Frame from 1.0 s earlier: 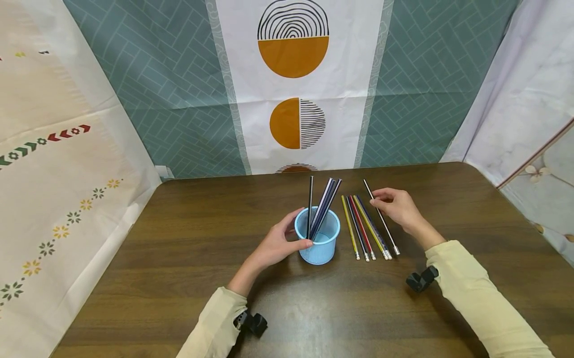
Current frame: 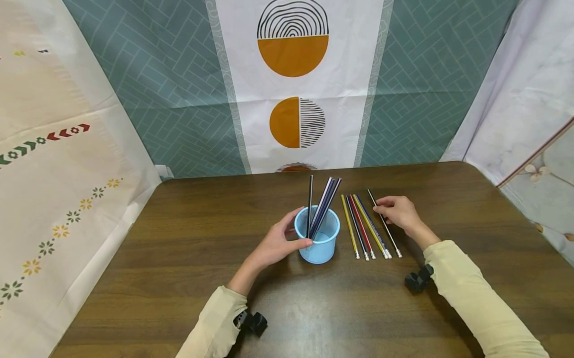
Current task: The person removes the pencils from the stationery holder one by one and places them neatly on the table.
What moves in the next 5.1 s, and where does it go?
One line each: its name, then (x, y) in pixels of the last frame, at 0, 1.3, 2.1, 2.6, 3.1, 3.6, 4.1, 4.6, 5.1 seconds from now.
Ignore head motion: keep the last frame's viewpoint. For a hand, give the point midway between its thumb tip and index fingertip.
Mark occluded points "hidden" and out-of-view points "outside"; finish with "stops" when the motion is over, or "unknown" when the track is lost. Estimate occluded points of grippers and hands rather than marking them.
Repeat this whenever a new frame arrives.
right hand: (374, 206) (373, 209) (370, 202) (350, 204) (332, 203) (327, 202) (328, 202) (332, 202) (333, 197)

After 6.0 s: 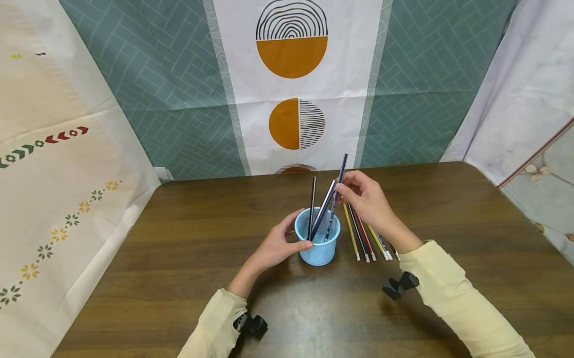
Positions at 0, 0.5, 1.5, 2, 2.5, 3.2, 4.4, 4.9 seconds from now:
blue striped pencil: (336, 198) (341, 188) (351, 201) (362, 208) (373, 210) (387, 215) (392, 225) (393, 226)
right hand: (335, 185) (340, 175) (345, 183) (353, 190) (362, 191) (377, 196) (383, 208) (383, 208)

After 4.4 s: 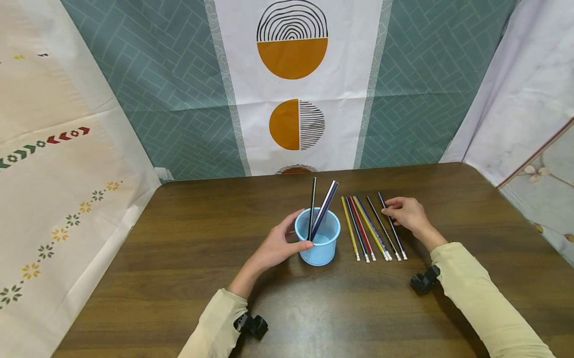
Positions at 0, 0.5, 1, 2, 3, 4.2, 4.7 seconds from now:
right hand: (383, 208) (382, 209) (382, 207) (359, 206) (331, 205) (328, 204) (335, 199)

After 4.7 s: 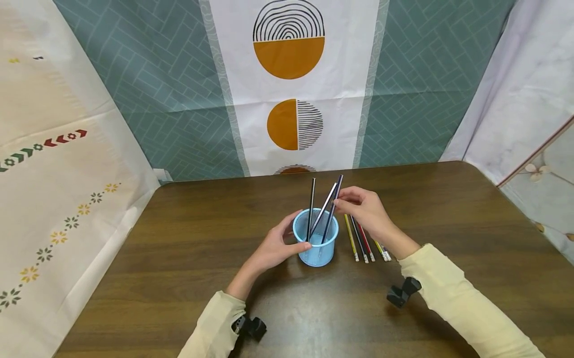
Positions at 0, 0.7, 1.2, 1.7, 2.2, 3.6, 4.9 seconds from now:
blue striped pencil: (332, 209) (339, 200) (344, 191) (351, 185) (352, 197) (379, 213) (398, 223)
right hand: (333, 200) (339, 189) (346, 177) (350, 168) (346, 178) (369, 193) (389, 203)

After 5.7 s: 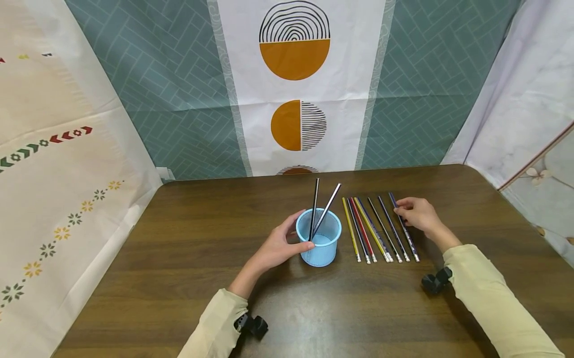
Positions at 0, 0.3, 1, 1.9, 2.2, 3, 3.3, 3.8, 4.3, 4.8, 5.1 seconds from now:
right hand: (394, 208) (394, 209) (394, 210) (381, 207) (369, 205) (340, 205) (333, 204) (325, 205) (324, 206) (328, 202) (331, 198)

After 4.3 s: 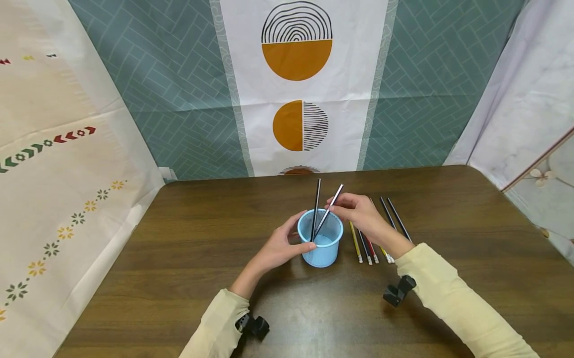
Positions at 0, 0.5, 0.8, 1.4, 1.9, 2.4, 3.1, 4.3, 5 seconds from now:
blue and silver striped pencil: (328, 212) (331, 209) (334, 208) (340, 204) (347, 192) (359, 181) (379, 187) (405, 208) (412, 218)
right hand: (325, 207) (330, 202) (332, 199) (339, 190) (346, 179) (361, 162) (376, 167) (397, 185) (401, 197)

